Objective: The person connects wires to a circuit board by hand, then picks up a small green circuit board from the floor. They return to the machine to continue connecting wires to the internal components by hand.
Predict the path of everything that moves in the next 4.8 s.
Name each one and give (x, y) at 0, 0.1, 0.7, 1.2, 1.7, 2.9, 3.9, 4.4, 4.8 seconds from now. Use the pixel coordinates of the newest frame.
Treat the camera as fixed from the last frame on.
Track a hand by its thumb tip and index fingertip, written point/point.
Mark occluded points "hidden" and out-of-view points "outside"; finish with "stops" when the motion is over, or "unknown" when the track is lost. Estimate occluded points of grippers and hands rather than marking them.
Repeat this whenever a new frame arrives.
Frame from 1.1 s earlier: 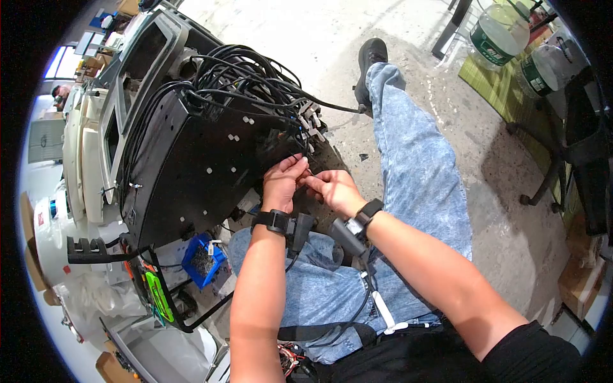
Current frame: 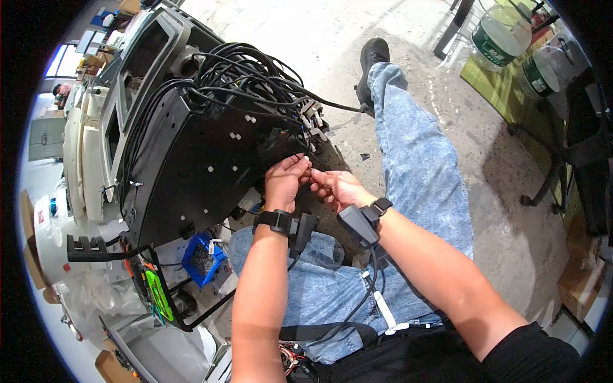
right hand: (314, 170)/(311, 184) (312, 177)/(319, 181) (317, 173)/(318, 182) (315, 173)/(311, 182) (320, 170)/(318, 186) (317, 171)/(312, 186) (313, 177)/(321, 177) (318, 173)/(317, 182) (318, 167)/(312, 180)

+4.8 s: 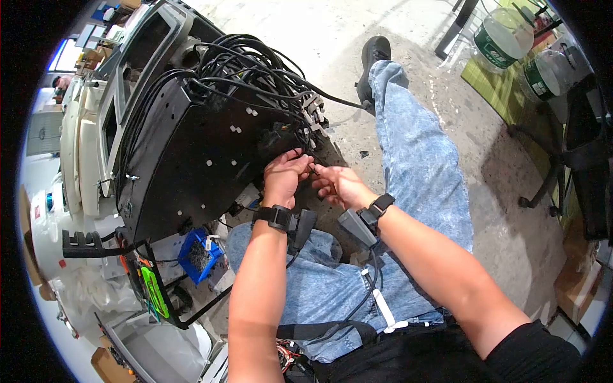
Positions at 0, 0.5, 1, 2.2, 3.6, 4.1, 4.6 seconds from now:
right hand: (318, 164)/(312, 176) (315, 171)/(319, 179) (315, 169)/(316, 172) (324, 162)/(315, 172) (311, 172)/(309, 174) (339, 171)/(333, 161) (483, 281)/(476, 278)

